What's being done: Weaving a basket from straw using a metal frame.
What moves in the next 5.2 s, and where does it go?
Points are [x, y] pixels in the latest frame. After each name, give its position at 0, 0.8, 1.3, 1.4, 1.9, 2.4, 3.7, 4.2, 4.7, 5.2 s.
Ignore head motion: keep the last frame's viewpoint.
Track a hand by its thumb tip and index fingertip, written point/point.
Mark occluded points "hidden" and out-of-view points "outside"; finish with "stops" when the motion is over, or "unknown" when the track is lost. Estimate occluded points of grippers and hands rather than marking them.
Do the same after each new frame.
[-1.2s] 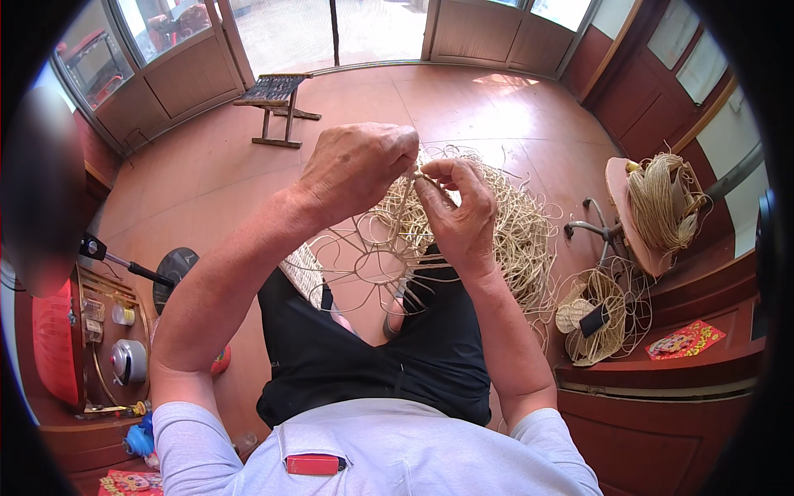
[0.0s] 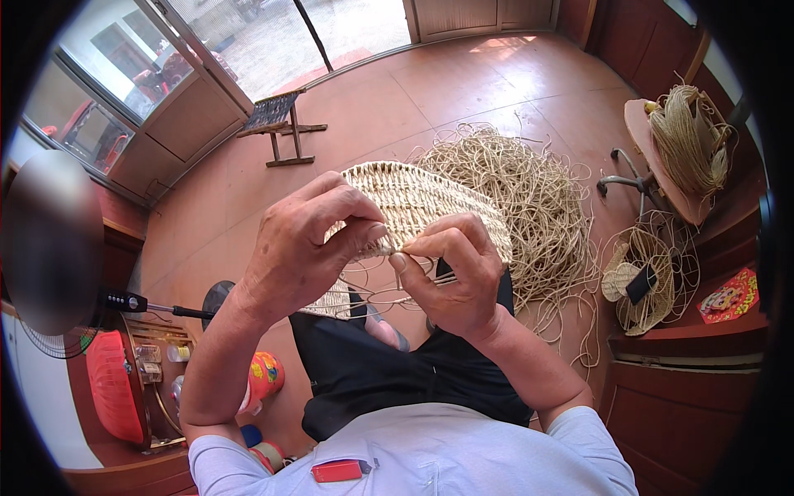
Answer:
woven straw basket on metal wire frame: [407, 223] [399, 229] [396, 224] [385, 224] [391, 223] [385, 223] [355, 229] [362, 214] [368, 211] [357, 225]
straw weaving strand: [387, 246] [400, 241] [381, 206] [375, 203] [401, 255] [405, 245] [343, 197] [345, 180] [347, 182] [364, 197]
left hand: [373, 227]/[369, 218] [386, 226]/[376, 218] [374, 247]/[369, 226] [383, 274]/[386, 248] [377, 265]/[395, 244] [383, 263]/[389, 244] [393, 239]/[390, 216] [386, 215]/[386, 195] stops
right hand: [398, 256]/[414, 253] [412, 268]/[413, 250] [414, 265]/[410, 253] [412, 265]/[408, 254] [410, 267]/[413, 259] [414, 255]/[417, 235] [412, 237]/[407, 222] [407, 207]/[404, 200] [404, 201]/[403, 194] [403, 194]/[404, 188]

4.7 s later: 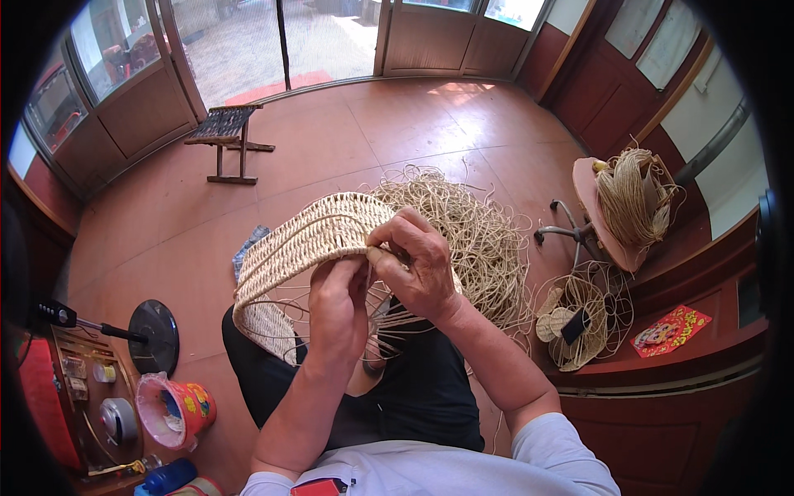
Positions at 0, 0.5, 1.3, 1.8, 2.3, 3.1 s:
woven straw basket on metal wire frame: [335, 258] [322, 272] [327, 275] [327, 273] [348, 283] [335, 274]
straw weaving strand: [316, 224] [333, 243] [356, 257] [357, 248] [327, 250] [340, 252]
left hand: [354, 258]/[356, 241] [354, 259]/[357, 243] [359, 275]/[353, 268] [345, 278]/[349, 269] [322, 297]/[332, 281] [352, 306]/[348, 304]
right hand: [375, 252]/[375, 245] [375, 245]/[376, 238] [360, 234]/[369, 228] [360, 211]/[372, 210] [342, 200]/[353, 197] [349, 182]/[358, 180]

